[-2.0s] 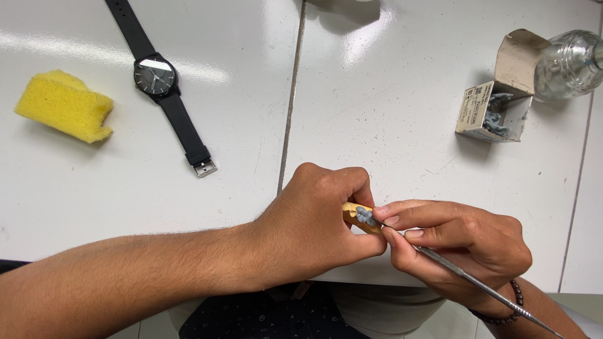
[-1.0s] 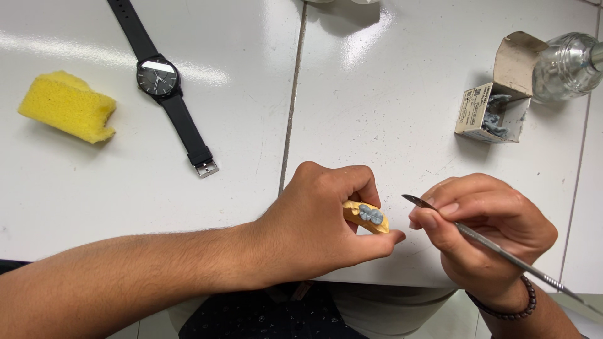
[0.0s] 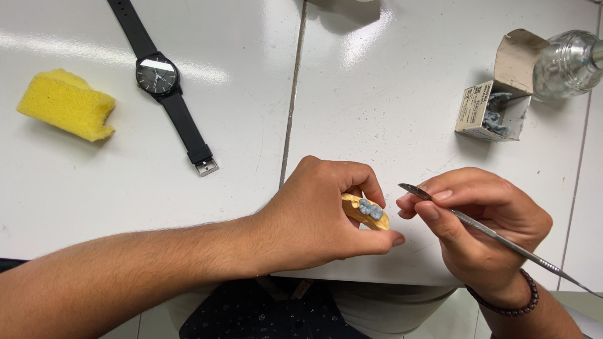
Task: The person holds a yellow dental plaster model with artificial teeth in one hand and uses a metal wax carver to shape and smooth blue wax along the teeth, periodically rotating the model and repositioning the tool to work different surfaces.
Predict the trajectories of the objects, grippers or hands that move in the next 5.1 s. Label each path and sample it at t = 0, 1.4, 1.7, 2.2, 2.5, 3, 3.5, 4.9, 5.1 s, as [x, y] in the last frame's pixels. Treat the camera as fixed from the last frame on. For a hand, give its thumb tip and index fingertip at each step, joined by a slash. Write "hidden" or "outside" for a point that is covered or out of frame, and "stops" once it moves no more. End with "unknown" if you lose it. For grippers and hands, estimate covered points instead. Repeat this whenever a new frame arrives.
yellow dental model with blue wax: [365, 211] [366, 180] [364, 180] [364, 179] [365, 166] [370, 151] [366, 150] [361, 170] [360, 173]
metal wax carver: [499, 239] [504, 223] [479, 224] [478, 221] [477, 213] [484, 198] [503, 187] [461, 225] [460, 227]
left hand: [395, 244]/[367, 219] [394, 205]/[385, 183] [392, 208]/[379, 175] [388, 208]/[370, 171] [380, 197]/[378, 158] [386, 167]/[384, 136] [395, 184]/[388, 138] [378, 191]/[373, 161] [378, 194]/[374, 164]
right hand: [424, 202]/[438, 192] [489, 191]/[443, 164] [407, 184]/[411, 167] [391, 198]/[408, 172] [395, 188]/[416, 163] [404, 168]/[429, 149] [539, 171]/[438, 135] [389, 179]/[406, 181] [391, 182]/[408, 182]

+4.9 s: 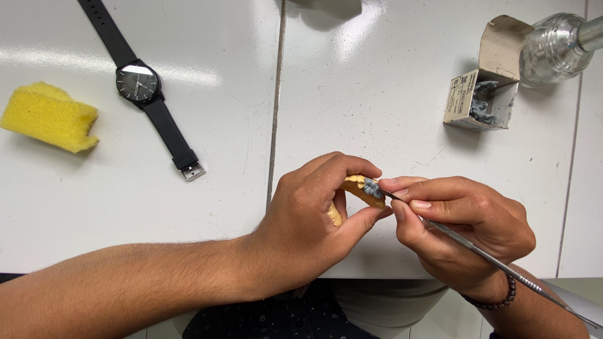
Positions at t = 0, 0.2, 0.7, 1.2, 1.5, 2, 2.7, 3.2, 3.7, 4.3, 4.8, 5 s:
yellow dental model with blue wax: [360, 189] [359, 192] [360, 203] [359, 204] [355, 201] [358, 204] [359, 213] [362, 202] stops
metal wax carver: [485, 256] [484, 258] [531, 237] [523, 243] [496, 264] [491, 285] [509, 224] [501, 280] [491, 279] [479, 274] stops
left hand: [382, 213]/[374, 178] [381, 216]/[375, 181] [389, 233]/[379, 190] [383, 232]/[375, 191] [381, 227]/[374, 188] [380, 228]/[374, 192] [371, 216]/[427, 207] [379, 222]/[370, 189] stops
right hand: [394, 198]/[414, 202] [396, 202]/[417, 203] [481, 192]/[453, 171] [592, 215]/[437, 193] [410, 207]/[410, 193] [396, 219]/[415, 224] [457, 191]/[461, 204] [416, 211]/[436, 219] [400, 210]/[421, 217] stops

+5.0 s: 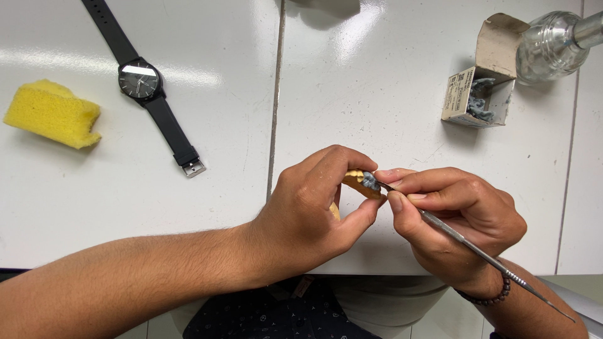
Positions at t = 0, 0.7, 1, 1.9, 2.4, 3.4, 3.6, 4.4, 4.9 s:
yellow dental model with blue wax: [358, 182] [359, 172] [351, 179] [346, 187] stops
metal wax carver: [477, 250] [474, 242] [483, 243] [465, 243] stops
left hand: [374, 202]/[367, 172] [377, 191]/[372, 158] [378, 188]/[372, 166] [369, 189]/[359, 176] stops
right hand: [396, 189]/[415, 196] [405, 185]/[424, 188] [401, 180]/[420, 181] [384, 188]/[408, 197] [383, 188]/[404, 197] stops

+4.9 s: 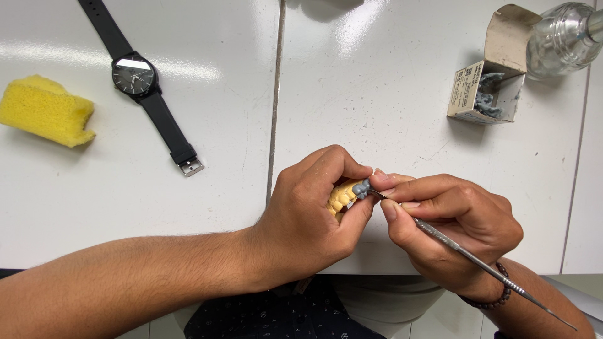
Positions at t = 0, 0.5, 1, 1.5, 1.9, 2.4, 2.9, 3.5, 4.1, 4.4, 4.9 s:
yellow dental model with blue wax: [347, 194] [347, 196] [348, 196] [361, 210] [365, 238] [354, 195] [353, 195] [362, 192] [364, 202] [362, 213] [355, 209]
metal wax carver: [472, 259] [475, 260] [478, 260] [505, 264] [494, 258] [470, 257] [465, 256] [491, 246] [488, 250] [489, 250] [455, 265]
left hand: [372, 196]/[360, 183] [373, 199]/[363, 184] [376, 201]/[365, 185] [393, 224]/[379, 202] [395, 258]/[379, 231] [376, 205]/[371, 192] [376, 204]/[369, 191] [379, 204]/[387, 183] [381, 221]/[363, 198] [366, 226]/[366, 199] [354, 223]/[353, 197]
right hand: [388, 198]/[410, 210] [391, 199]/[415, 208] [392, 201]/[417, 212] [434, 213]/[460, 208] [433, 217]/[457, 212] [388, 205]/[415, 214] [385, 206]/[410, 214] [420, 197]/[437, 196] [415, 207]/[422, 200] [409, 214]/[414, 209] [379, 222]/[399, 223]

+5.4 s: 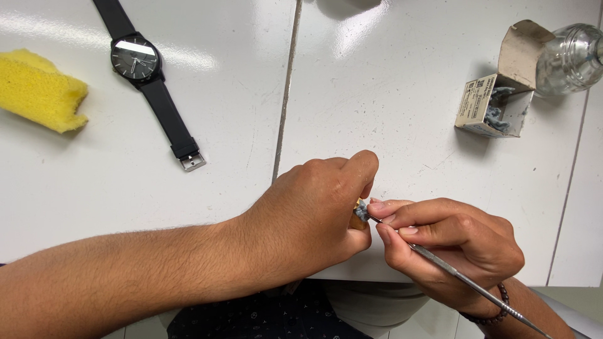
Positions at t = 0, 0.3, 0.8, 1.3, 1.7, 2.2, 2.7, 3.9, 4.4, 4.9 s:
left hand: [356, 227]/[354, 205] [358, 226]/[355, 203] [357, 226]/[354, 205] [373, 223]/[363, 198] [383, 220]/[370, 200] [381, 218]/[369, 201] [380, 219]/[368, 202] [380, 223]/[368, 206] [378, 225]/[367, 207] [377, 227]/[366, 208]
right hand: [382, 224]/[407, 232] [380, 224]/[406, 232] [382, 227]/[406, 232] [393, 222]/[413, 226] [397, 217]/[416, 228] [393, 218]/[414, 229] [394, 219]/[413, 228] [393, 222]/[412, 233] [390, 224]/[409, 233] [390, 225]/[409, 235]

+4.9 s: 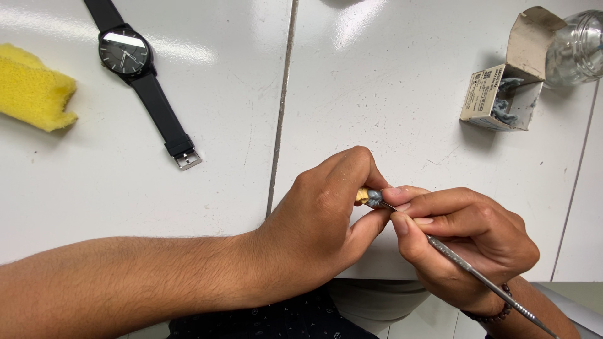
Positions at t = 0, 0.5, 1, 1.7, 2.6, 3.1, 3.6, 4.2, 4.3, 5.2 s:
yellow dental model with blue wax: [367, 198] [377, 209] [384, 193] [371, 212] [371, 212] [370, 211] [370, 211] [371, 212] [375, 213] [371, 264]
metal wax carver: [471, 270] [519, 262] [486, 276] [479, 275] [477, 275] [473, 275] [474, 275] [480, 277] [494, 281] [550, 253]
left hand: [385, 214]/[373, 195] [412, 236]/[383, 202] [389, 209]/[403, 173] [386, 224]/[395, 189] [384, 220]/[394, 188] [385, 219]/[394, 187] [385, 221]/[396, 189] [383, 220]/[397, 190] [387, 223]/[405, 192] [405, 295]/[405, 260]
right hand: [399, 213]/[419, 222] [452, 202]/[468, 207] [414, 210]/[440, 214] [410, 214]/[436, 222] [407, 212]/[432, 220] [404, 215]/[429, 223] [407, 216]/[432, 222] [412, 218]/[438, 225] [427, 223]/[454, 227] [517, 198]/[458, 174]

